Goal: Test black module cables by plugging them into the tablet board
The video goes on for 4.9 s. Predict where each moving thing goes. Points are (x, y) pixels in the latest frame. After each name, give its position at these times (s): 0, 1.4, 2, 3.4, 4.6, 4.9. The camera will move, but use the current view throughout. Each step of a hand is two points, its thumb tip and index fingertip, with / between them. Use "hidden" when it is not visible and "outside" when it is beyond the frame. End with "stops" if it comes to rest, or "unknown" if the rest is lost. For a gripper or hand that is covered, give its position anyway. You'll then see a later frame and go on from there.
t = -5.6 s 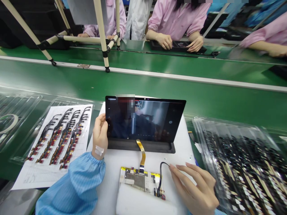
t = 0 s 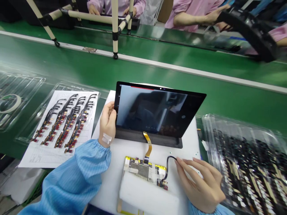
black tablet display: (157, 110) (147, 112) (147, 112) (148, 112) (151, 111) (151, 111)
black module cable: (167, 170) (170, 175) (169, 177) (167, 175) (166, 171) (166, 170)
left hand: (115, 109)/(115, 102) (111, 108)/(112, 103) (112, 109)/(112, 103) (111, 109)/(112, 103) (140, 132)/(151, 126) (150, 142)/(156, 130)
right hand: (178, 158)/(179, 161) (191, 165)/(186, 165) (194, 172)/(184, 170) (191, 169)/(182, 167) (180, 160)/(175, 155) (180, 162)/(175, 155)

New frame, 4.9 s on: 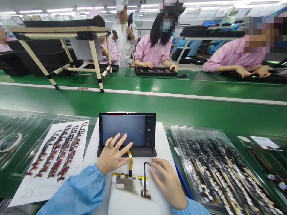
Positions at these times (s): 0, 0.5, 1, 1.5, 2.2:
left hand: (129, 155)/(132, 144) (94, 136)/(92, 127) (93, 131)/(94, 126) stops
right hand: (152, 168)/(149, 163) (153, 168)/(149, 163) (139, 170)/(141, 149) (144, 160)/(143, 145) (142, 161)/(141, 145)

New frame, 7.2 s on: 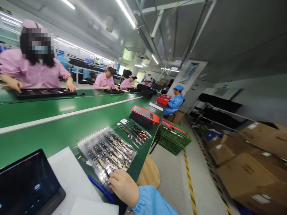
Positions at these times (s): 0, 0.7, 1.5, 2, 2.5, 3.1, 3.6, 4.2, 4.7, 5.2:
black module cable: hidden (122, 155) outside outside outside outside outside outside stops
white foam block: (95, 208) (95, 208) (95, 208) (95, 208) (95, 208) (95, 208) (95, 208) outside outside outside
right hand: (108, 185)/(110, 184) (120, 157)/(116, 150) outside outside outside outside outside outside/(86, 198) outside/(83, 204) outside

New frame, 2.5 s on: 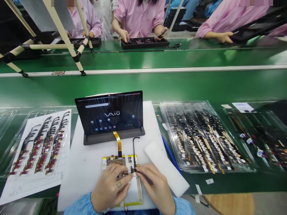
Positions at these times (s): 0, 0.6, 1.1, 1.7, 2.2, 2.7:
white foam block: (167, 168) (167, 168) (167, 168) (160, 164) (157, 168) (126, 183)
left hand: (125, 180)/(134, 174) (125, 179)/(134, 174) (126, 181)/(134, 173) (103, 158)/(108, 146) (108, 148)/(111, 135) (125, 197)/(123, 165)
right hand: (140, 172)/(135, 169) (139, 172)/(134, 171) (138, 173)/(132, 170) (157, 170)/(163, 153) (156, 174)/(163, 157) (136, 188)/(128, 168)

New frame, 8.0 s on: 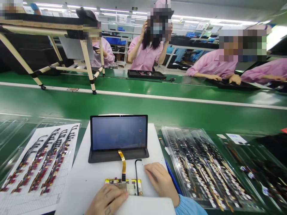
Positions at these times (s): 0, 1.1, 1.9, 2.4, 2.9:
black module cable: (137, 176) (138, 181) (138, 183) (137, 183) (138, 181)

